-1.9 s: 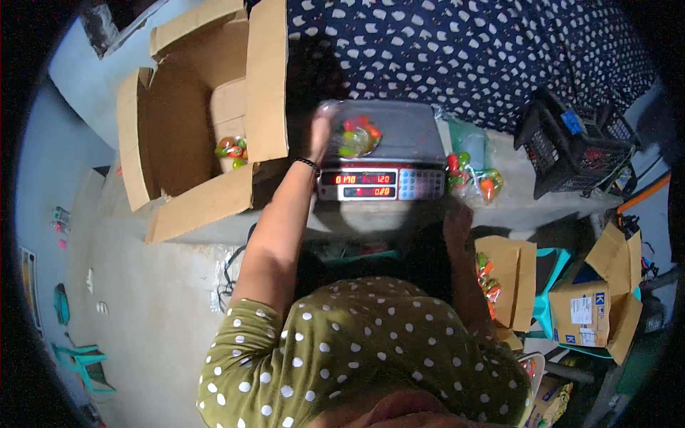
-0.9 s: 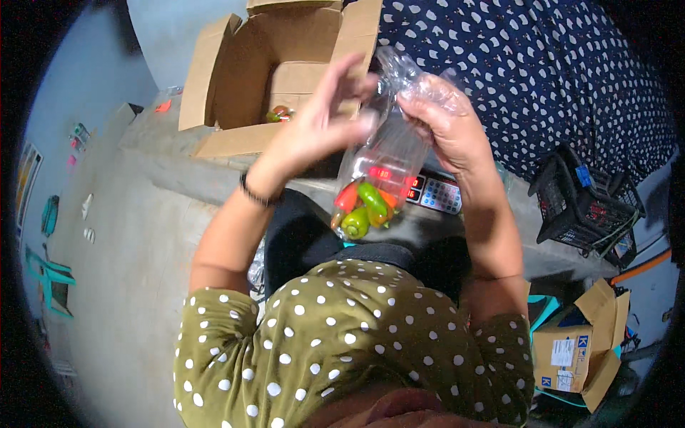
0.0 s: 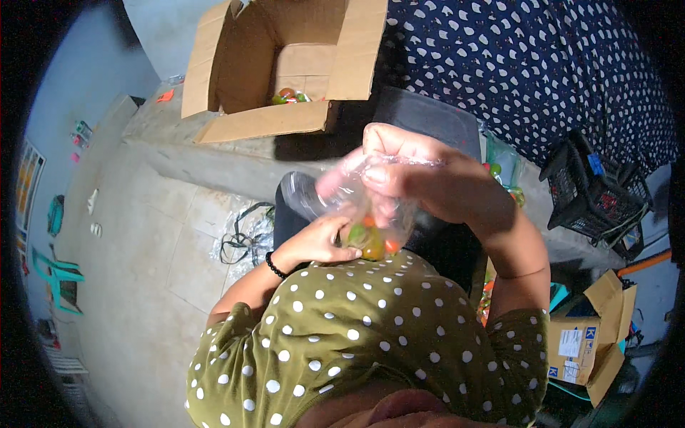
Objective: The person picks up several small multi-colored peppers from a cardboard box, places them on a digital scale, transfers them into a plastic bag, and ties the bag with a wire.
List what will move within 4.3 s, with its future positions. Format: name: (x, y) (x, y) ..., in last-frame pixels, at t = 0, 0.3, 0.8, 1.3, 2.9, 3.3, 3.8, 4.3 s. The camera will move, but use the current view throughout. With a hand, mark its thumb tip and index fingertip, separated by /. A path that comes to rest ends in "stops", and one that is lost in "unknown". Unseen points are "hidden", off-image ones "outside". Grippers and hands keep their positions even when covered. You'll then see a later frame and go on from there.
clear plastic bag of multi-colored peppers: (371, 230) (375, 230) (386, 231) (362, 196) (358, 193) (383, 196) (380, 199) (361, 195)
left hand: (362, 255)/(372, 223) (362, 254)/(381, 229) (400, 279)/(418, 252) (353, 139)/(352, 170) (348, 159)/(352, 170) (370, 166)/(365, 174) (362, 171)/(369, 187) (346, 158)/(357, 173)
right hand: (370, 182)/(379, 178) (369, 153)/(378, 151) (326, 103)/(316, 99) (400, 214)/(420, 177) (401, 225)/(383, 202) (410, 203)/(379, 211) (388, 225)/(391, 181) (390, 218)/(372, 202)

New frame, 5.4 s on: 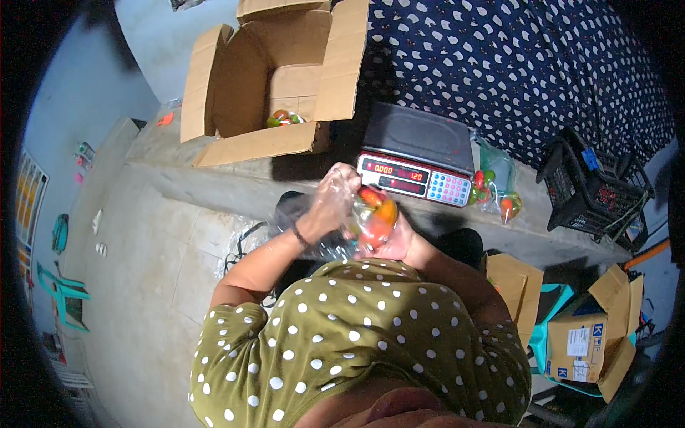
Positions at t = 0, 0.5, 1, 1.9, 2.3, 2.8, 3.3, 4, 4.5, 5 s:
clear plastic bag of multi-colored peppers: (371, 216) (355, 222) (327, 220) (335, 261) (348, 239) (422, 131) (397, 262) (402, 139) (396, 240) (419, 148)
left hand: (359, 186)/(357, 184) (347, 184)/(354, 193) (355, 193)/(355, 210) (377, 222)/(379, 244) (370, 215)/(372, 223) (418, 222)/(414, 208) (406, 247)/(455, 278) (422, 220)/(411, 211) (407, 215)/(425, 220) (415, 225)/(411, 218)
right hand: (386, 201)/(354, 223) (368, 231)/(362, 195) (362, 261)/(345, 254) (388, 220)/(358, 214) (404, 191)/(408, 186) (429, 133)/(442, 136) (445, 172)/(455, 165) (433, 128)/(446, 135) (426, 132)/(433, 136) (424, 129)/(436, 134)

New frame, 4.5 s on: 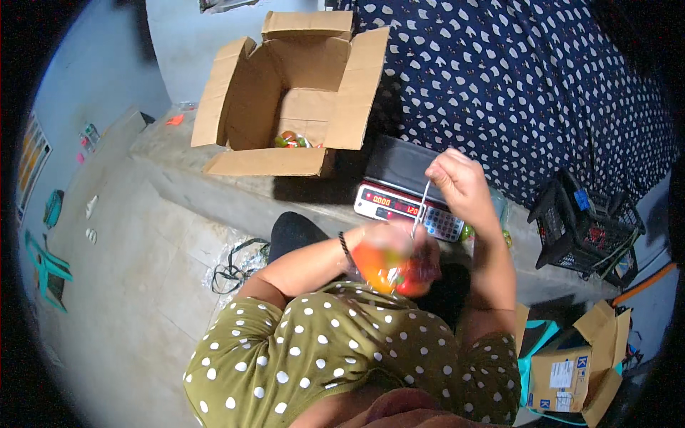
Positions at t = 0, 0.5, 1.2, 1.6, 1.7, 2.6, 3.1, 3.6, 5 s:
clear plastic bag of multi-colored peppers: (392, 265) (420, 183) (380, 237) (417, 173) (418, 198) (390, 240) (406, 224) (469, 210) (402, 180)
left hand: (404, 243)/(420, 250) (410, 255)/(406, 247) (400, 214)/(397, 221) (412, 221)/(409, 211) (418, 202)/(417, 185) (404, 220)/(407, 221) (404, 215)/(401, 218) (432, 191)/(431, 193) (399, 158)/(399, 157)
right hand: (429, 169)/(434, 174) (427, 166)/(437, 172) (423, 165)/(432, 171) (428, 160)/(435, 168) (428, 174)/(433, 180) (420, 180)/(411, 194) (437, 189)/(429, 194) (412, 231)/(398, 238) (403, 157)/(402, 158)

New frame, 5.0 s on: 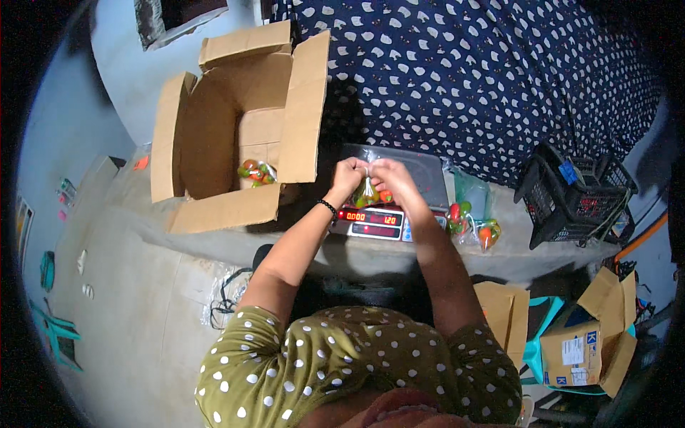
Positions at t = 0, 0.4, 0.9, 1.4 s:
clear plastic bag of multi-colored peppers: (371, 193) (365, 205) (363, 185) (360, 183)
right hand: (368, 168)/(367, 169) (365, 183)/(370, 179) (369, 165)/(372, 164) (372, 168)/(375, 168)

